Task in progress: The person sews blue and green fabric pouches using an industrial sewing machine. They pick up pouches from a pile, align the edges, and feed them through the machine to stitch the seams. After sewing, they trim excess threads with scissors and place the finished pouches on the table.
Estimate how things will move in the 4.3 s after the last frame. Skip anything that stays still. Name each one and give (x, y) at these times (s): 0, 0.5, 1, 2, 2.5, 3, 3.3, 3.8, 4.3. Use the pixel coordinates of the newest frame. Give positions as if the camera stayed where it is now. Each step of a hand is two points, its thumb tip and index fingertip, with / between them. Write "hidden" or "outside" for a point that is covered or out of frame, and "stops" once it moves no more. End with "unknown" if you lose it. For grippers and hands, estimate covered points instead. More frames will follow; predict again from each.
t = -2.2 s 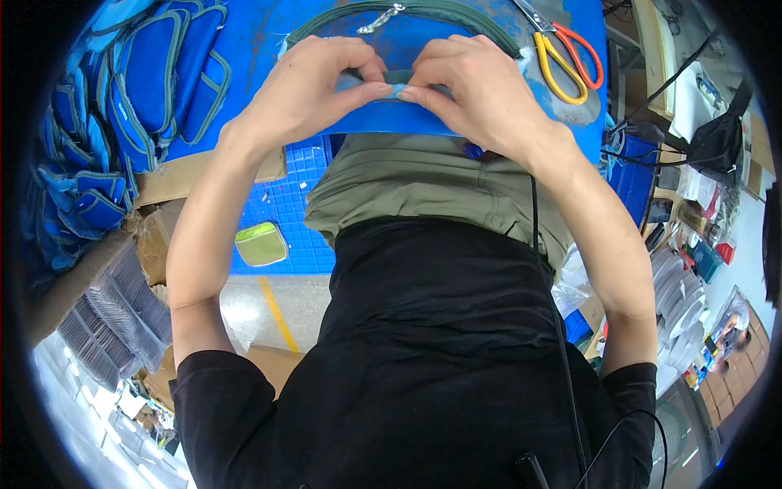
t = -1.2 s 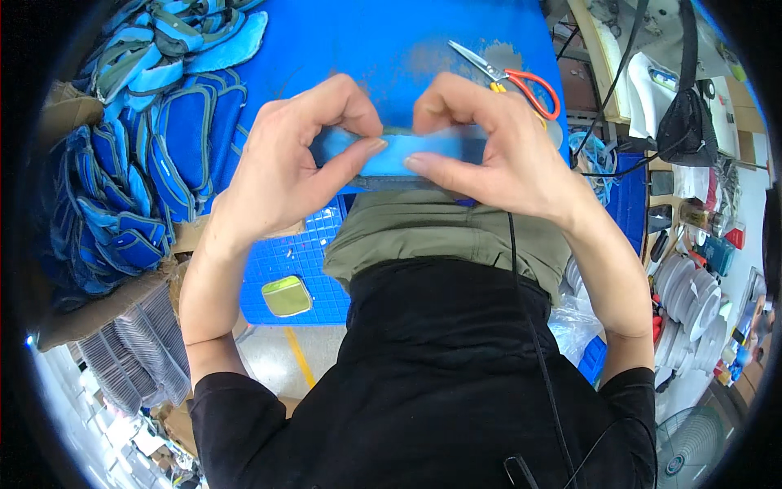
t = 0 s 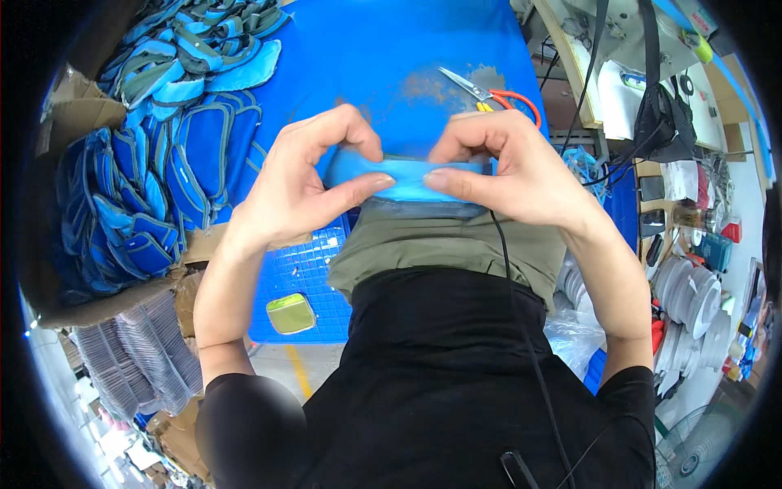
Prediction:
light blue and green zippered pouch body: (408, 183) (400, 186) (404, 158) (408, 165) (421, 168) (410, 177) (406, 185) (412, 180) (413, 176)
blue mesh pocket panel with grey trim: (199, 161) (199, 161) (199, 161) (199, 161) (199, 161) (245, 145) (249, 129) (253, 121) (231, 101)
left hand: (382, 182)/(368, 159) (366, 178)/(356, 165) (373, 141)/(367, 132) (238, 147)/(224, 144) (200, 153)/(177, 161) (259, 157)/(223, 175) (252, 143)/(257, 157) (244, 143)/(244, 150) (193, 140)/(202, 129)
right hand: (435, 186)/(438, 176) (442, 192)/(443, 179) (441, 160)/(451, 154) (440, 197)/(437, 190) (455, 201)/(452, 193) (437, 212)/(441, 206) (436, 222)/(438, 215) (439, 218)/(439, 212) (432, 222)/(428, 216)

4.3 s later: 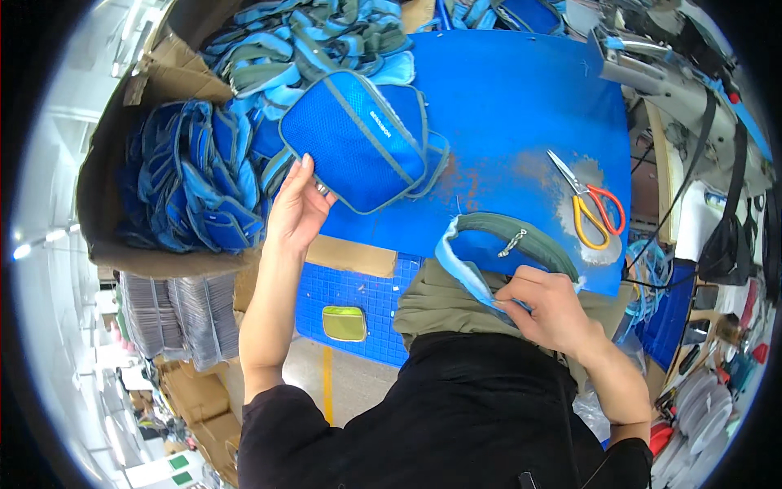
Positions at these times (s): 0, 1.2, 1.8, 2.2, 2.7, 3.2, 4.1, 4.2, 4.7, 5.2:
light blue and green zippered pouch body: (503, 260) (516, 236) (524, 242) (518, 242) (520, 258) (518, 292) (562, 240) (571, 223) (581, 137) (574, 93)
blue mesh pocket panel with grey trim: (354, 141) (523, 188) (546, 202) (551, 209) (556, 241) (554, 290) (638, 216) (645, 192) (650, 157) (633, 108)
left hand: (305, 157)/(316, 148) (506, 208)/(506, 191) (513, 212)/(506, 205) (509, 197)/(501, 193) (502, 217)/(488, 215) (491, 253)/(475, 261) (557, 178)/(544, 161) (566, 159)/(554, 137) (583, 77)/(568, 55) (583, 33)/(591, 21)
right hand: (507, 305)/(505, 300) (545, 232)/(550, 223) (548, 239)/(554, 228) (547, 244)/(550, 230) (550, 255)/(563, 253) (550, 285)/(576, 294) (588, 242)/(576, 220) (600, 222)/(584, 203) (622, 138)/(599, 126) (620, 85)/(597, 77)

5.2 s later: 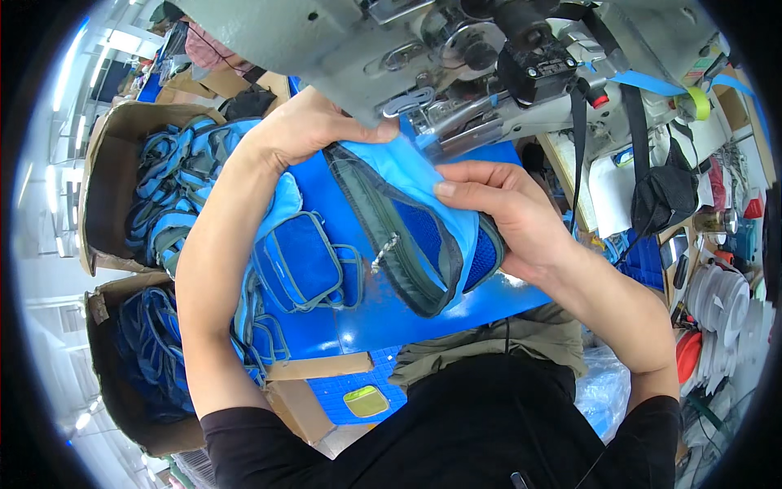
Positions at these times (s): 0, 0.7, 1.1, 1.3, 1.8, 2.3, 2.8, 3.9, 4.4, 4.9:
light blue and green zippered pouch body: (407, 220) (400, 199) (409, 191) (409, 191) (405, 171) (439, 240) (435, 239) (433, 231) (432, 217) (430, 216)
blue mesh pocket panel with grey trim: (452, 238) (452, 225) (459, 221) (458, 220) (443, 196) (459, 196) (458, 199) (455, 191) (459, 181) hidden
left hand: (393, 136)/(402, 97) (363, 93)/(380, 64) (377, 83)/(393, 54) (379, 87)/(394, 55) (419, 235)/(409, 232) (473, 328)/(484, 311) (480, 326)/(485, 311) (480, 324)/(483, 313) (411, 244)/(419, 238) (383, 165)/(389, 157)
right hand: (444, 189)/(424, 181) (441, 159)/(424, 152) (443, 157)/(427, 152) (444, 164)/(429, 160) (442, 162)/(434, 148) (465, 238)/(452, 237) (467, 271)/(470, 275) (462, 254)/(457, 236) (459, 242)/(459, 213) (458, 250)/(454, 248)

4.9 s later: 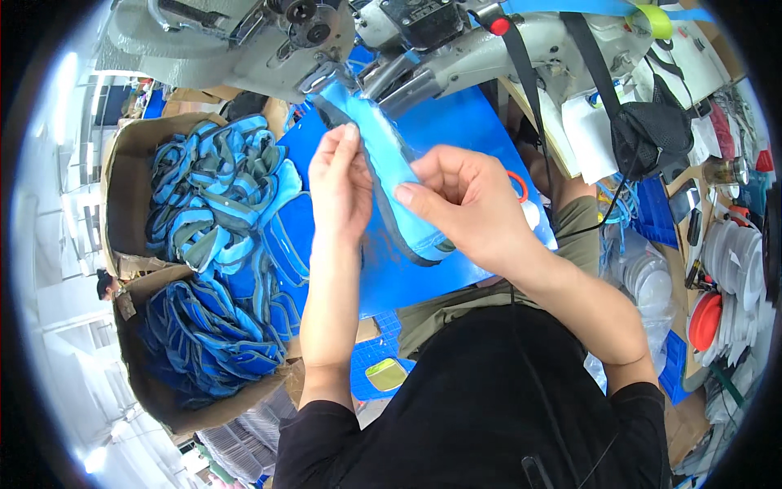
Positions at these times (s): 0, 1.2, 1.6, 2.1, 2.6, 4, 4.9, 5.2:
light blue and green zippered pouch body: (386, 169) (373, 159) (377, 158) (381, 159) (372, 177) (362, 149) (373, 146) (359, 151)
blue mesh pocket panel with grey trim: hidden (424, 186) (433, 196) (406, 143) (386, 133) (381, 126) stops
left hand: (346, 132)/(353, 126) (406, 184)/(399, 181) (414, 198)/(413, 191) (406, 207)/(387, 187) (364, 150)/(350, 141) (363, 132)/(359, 119) (373, 144)/(373, 123) (366, 139)/(355, 124)
right hand: (402, 193)/(402, 193) (379, 131)/(392, 132) (389, 149)/(405, 150) (404, 174)/(411, 192) (389, 186)/(403, 193) (381, 137)/(388, 114) (380, 132)/(387, 117) (374, 142)/(387, 125)

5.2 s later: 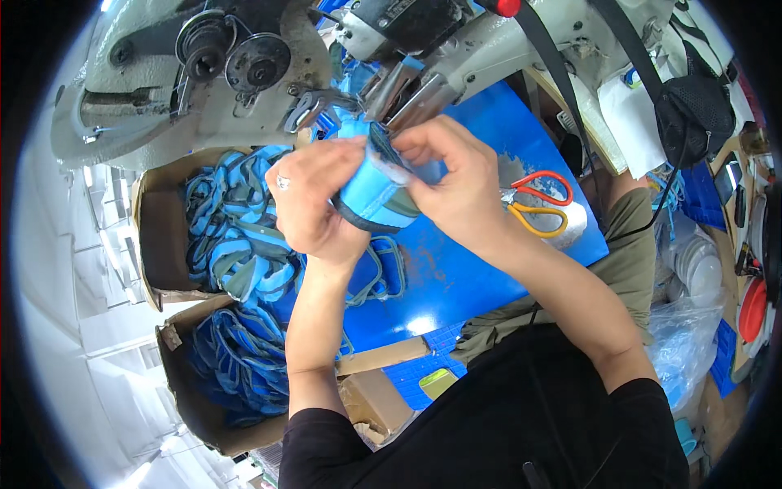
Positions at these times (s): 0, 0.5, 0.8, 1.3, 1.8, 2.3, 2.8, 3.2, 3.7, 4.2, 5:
light blue and green zippered pouch body: (374, 181) (399, 177) (396, 175) (397, 183) (373, 206) (386, 207) (394, 183) (379, 182) (353, 195) (385, 186) (376, 162)
blue mesh pocket panel with grey trim: (387, 147) hidden hidden hidden (398, 177) (410, 167) (403, 153) (399, 142) (395, 172) (404, 151) hidden
left hand: (379, 167)/(362, 155) (394, 170)/(389, 153) (387, 162)/(382, 146) (400, 180)/(390, 167) (382, 177)/(350, 162) (398, 191)/(381, 178) (397, 187)/(389, 168) (390, 178)/(370, 159) (357, 154)/(357, 149) (392, 173)/(375, 161) (343, 182)/(351, 166)
right hand: (391, 167)/(402, 146) (411, 167)/(404, 144) (409, 157)/(405, 131) (419, 180)/(411, 149) (406, 193)/(403, 160) (409, 189)/(404, 158) (419, 172)/(407, 155) (399, 166)/(391, 143) (394, 175)/(395, 145) (404, 165)/(401, 152) (392, 151)/(393, 130)

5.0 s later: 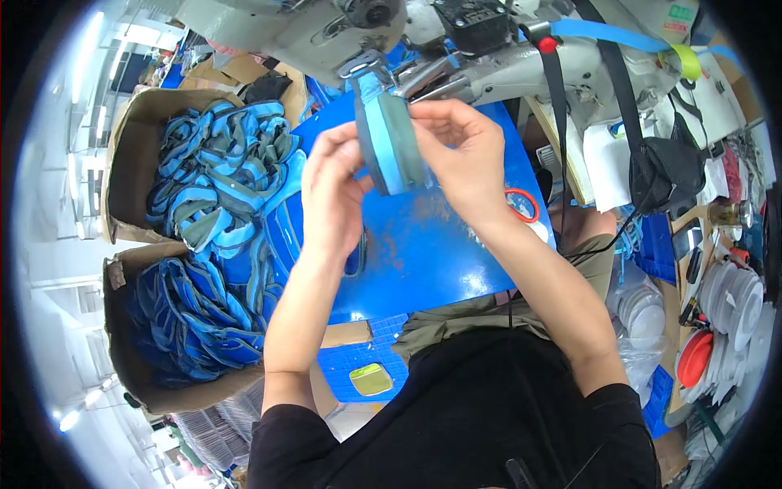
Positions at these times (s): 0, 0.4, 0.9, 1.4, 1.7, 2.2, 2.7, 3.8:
light blue and green zippered pouch body: (389, 134) (385, 136) (386, 142) (396, 154) (400, 152) (407, 157) (403, 158) (392, 160)
blue mesh pocket panel with grey trim: hidden hidden hidden hidden hidden (459, 198) (454, 193) (428, 152)
left hand: (355, 143)/(364, 131) (359, 115)/(383, 115) (401, 131)/(390, 112) (406, 112)/(388, 93) (417, 119)/(393, 87) (421, 125)/(394, 90) (420, 100)/(394, 80) (371, 135)/(374, 110)
right hand: (406, 129)/(411, 113) (407, 151)/(416, 134) (407, 146)/(417, 131) (411, 147)/(417, 127) (413, 143)/(416, 124) (425, 144)/(418, 127) (433, 165)/(424, 144) (415, 228)/(434, 239)

